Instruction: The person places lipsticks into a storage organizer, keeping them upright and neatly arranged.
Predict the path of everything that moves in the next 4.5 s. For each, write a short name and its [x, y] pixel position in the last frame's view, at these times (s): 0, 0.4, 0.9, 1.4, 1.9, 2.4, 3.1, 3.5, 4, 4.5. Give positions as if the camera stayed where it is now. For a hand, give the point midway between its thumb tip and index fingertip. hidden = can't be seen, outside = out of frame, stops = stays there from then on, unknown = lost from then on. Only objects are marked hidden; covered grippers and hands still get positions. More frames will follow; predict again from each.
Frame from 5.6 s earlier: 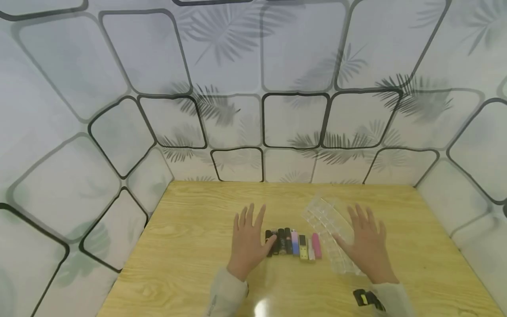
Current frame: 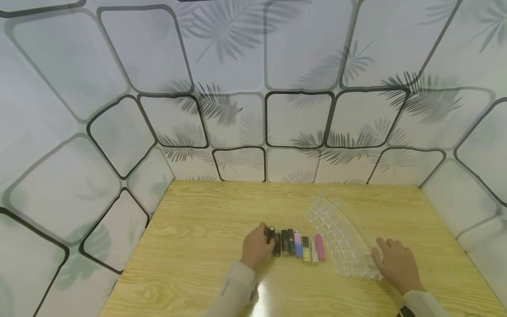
black lipstick with gold band: [269, 235] [269, 234] [272, 230] [279, 229] [293, 235] [302, 238] [303, 238] [303, 236] [307, 238] [323, 236]
left hand: [271, 236] [271, 234] [274, 230] [281, 228] [295, 235] [302, 240] [300, 237] [306, 237] [309, 240] [297, 235]
right hand: [375, 245] [375, 245] [376, 246] [372, 237] [343, 229] [306, 233] [315, 239] [310, 245] [307, 246] [321, 242]

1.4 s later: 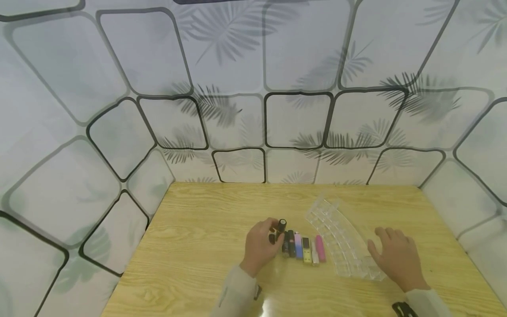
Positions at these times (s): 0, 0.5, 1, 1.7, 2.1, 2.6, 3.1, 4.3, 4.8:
black lipstick with gold band: [279, 230] [293, 235] [302, 239] [303, 239] [303, 237] [307, 239] [323, 237] [367, 255] [361, 259]
left hand: [281, 229] [295, 235] [303, 240] [301, 237] [306, 238] [310, 240] [297, 236] [280, 235] [279, 238]
right hand: [372, 237] [343, 229] [306, 233] [315, 240] [310, 246] [307, 247] [321, 243] [363, 260] [361, 264]

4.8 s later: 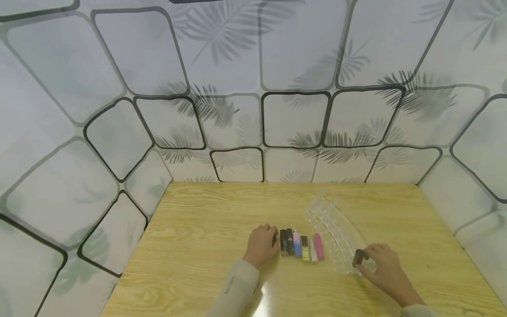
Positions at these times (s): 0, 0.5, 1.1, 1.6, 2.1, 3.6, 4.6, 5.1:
black lipstick with rose-gold end: [274, 240] [274, 240] [272, 239] [271, 240] [272, 239] [274, 229] [293, 236] [322, 229]
left hand: [277, 237] [276, 238] [273, 237] [272, 236] [271, 236] [277, 227] [296, 237] [324, 230]
right hand: [358, 263] [358, 264] [357, 261] [366, 245] [373, 244] stops

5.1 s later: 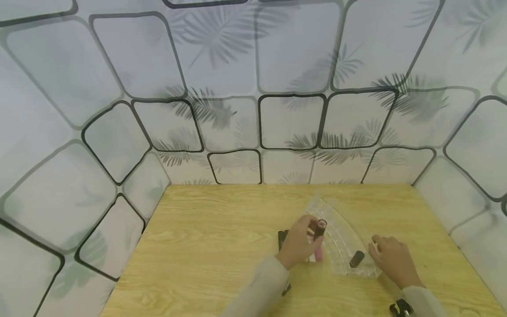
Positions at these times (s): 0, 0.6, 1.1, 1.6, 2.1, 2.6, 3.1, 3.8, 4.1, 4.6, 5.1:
black lipstick with rose-gold end: [319, 229] [348, 239] [353, 243] [352, 246] stops
left hand: [321, 230] [349, 239] [354, 245] [352, 249] [351, 250] [349, 248] [339, 248] [285, 242] [278, 239] stops

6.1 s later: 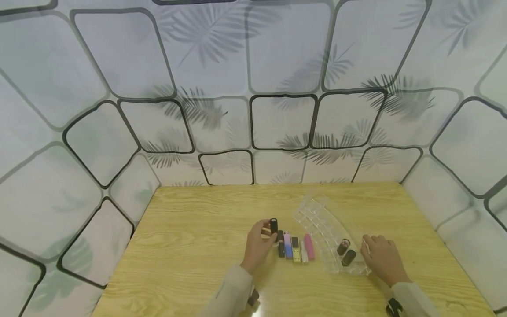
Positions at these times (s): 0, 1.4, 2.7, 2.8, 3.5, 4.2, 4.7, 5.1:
black lipstick with silver end: [274, 230] [299, 236] [303, 242] [303, 243] [303, 243] [302, 242] [301, 236] [309, 229]
left hand: [274, 227] [300, 237] [300, 240] [299, 240] [301, 240] [306, 243] [305, 238] [313, 230]
right hand: [362, 241] [332, 231] [315, 244] [315, 244] [309, 246] [312, 245] [362, 226] [359, 234]

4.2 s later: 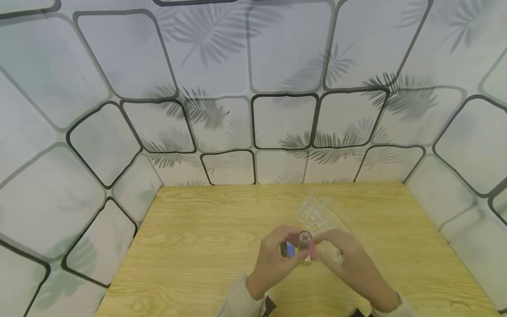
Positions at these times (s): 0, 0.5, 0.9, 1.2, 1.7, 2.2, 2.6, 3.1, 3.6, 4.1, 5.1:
black lipstick with silver end: [304, 241] [303, 235] [311, 228] [324, 226] [338, 228] [339, 233] stops
left hand: [308, 242] [307, 237] [315, 229] [328, 227] [342, 229] [342, 234] [342, 236] [342, 237] [337, 236] [317, 238] [282, 236]
right hand: [314, 244] [365, 225] [362, 234] stops

